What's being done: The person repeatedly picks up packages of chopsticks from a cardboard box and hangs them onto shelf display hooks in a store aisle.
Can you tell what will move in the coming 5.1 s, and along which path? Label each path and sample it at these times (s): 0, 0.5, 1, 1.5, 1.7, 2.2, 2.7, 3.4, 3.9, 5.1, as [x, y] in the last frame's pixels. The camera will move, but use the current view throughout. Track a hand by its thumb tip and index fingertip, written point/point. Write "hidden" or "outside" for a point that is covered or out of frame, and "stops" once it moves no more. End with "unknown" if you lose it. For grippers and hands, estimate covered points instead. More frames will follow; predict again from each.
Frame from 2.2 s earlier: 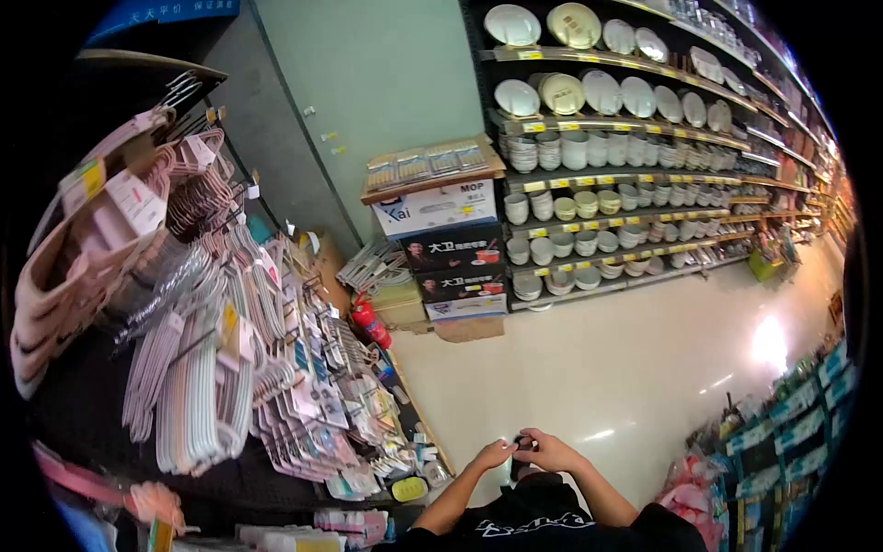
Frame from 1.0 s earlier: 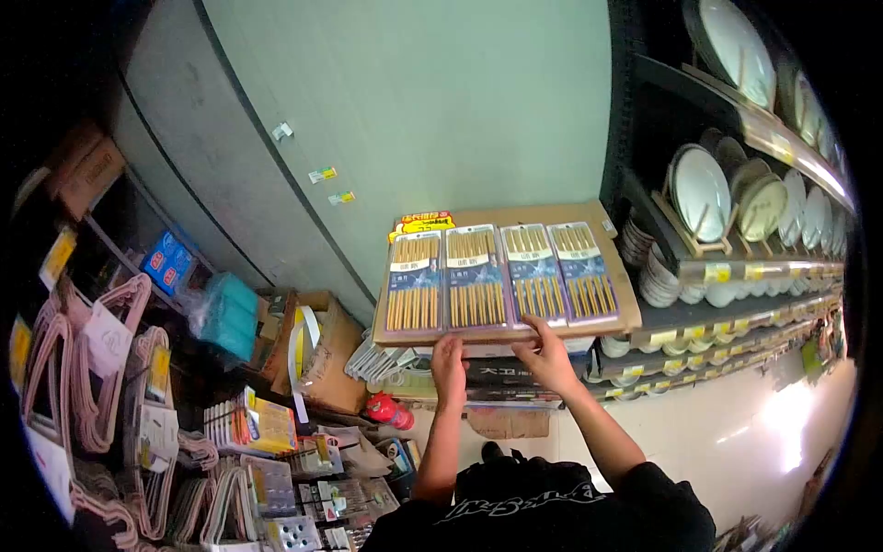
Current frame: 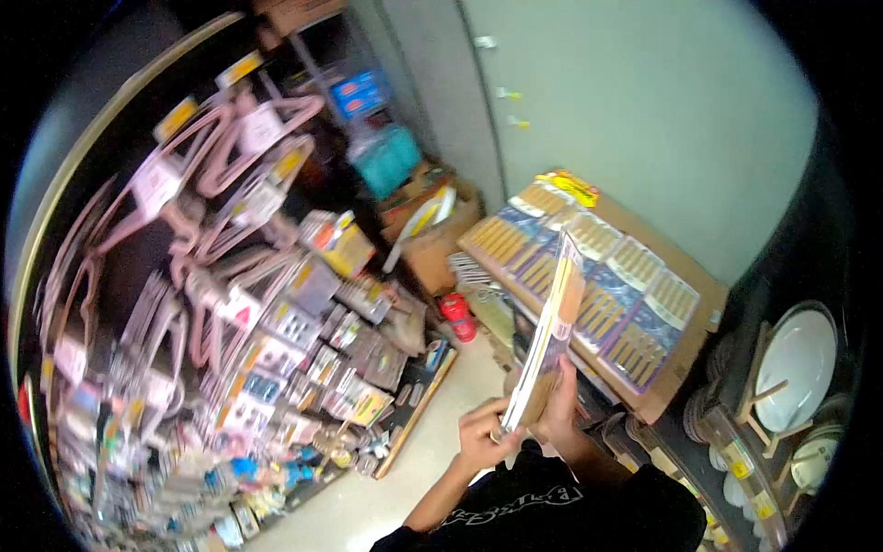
package of bamboo chopsticks: [548, 331] [298, 530] outside outside outside outside outside outside outside outside
left hand: [523, 429]/[495, 436] outside outside outside outside outside outside outside outside outside
right hand: [566, 359]/[540, 358] [319, 532]/[314, 537] outside outside outside outside outside outside outside outside

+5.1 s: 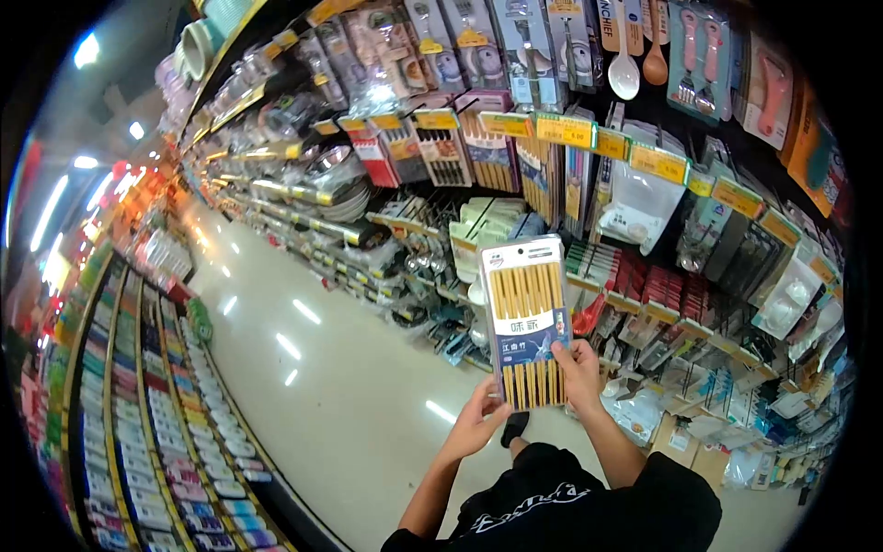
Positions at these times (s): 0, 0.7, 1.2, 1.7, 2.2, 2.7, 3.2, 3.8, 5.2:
package of bamboo chopsticks: [527, 326] [524, 199] [529, 181] [507, 163] hidden hidden hidden hidden hidden
left hand: [509, 411]/[502, 378] [501, 240]/[492, 227] [503, 207]/[504, 203] [514, 218]/[496, 196] [611, 469]/[613, 468] [716, 537]/[724, 523] unknown
right hand: [557, 346]/[562, 353] [535, 225]/[548, 224] [543, 202]/[554, 207] [550, 277]/[565, 281] [591, 477]/[600, 478] outside outside unknown

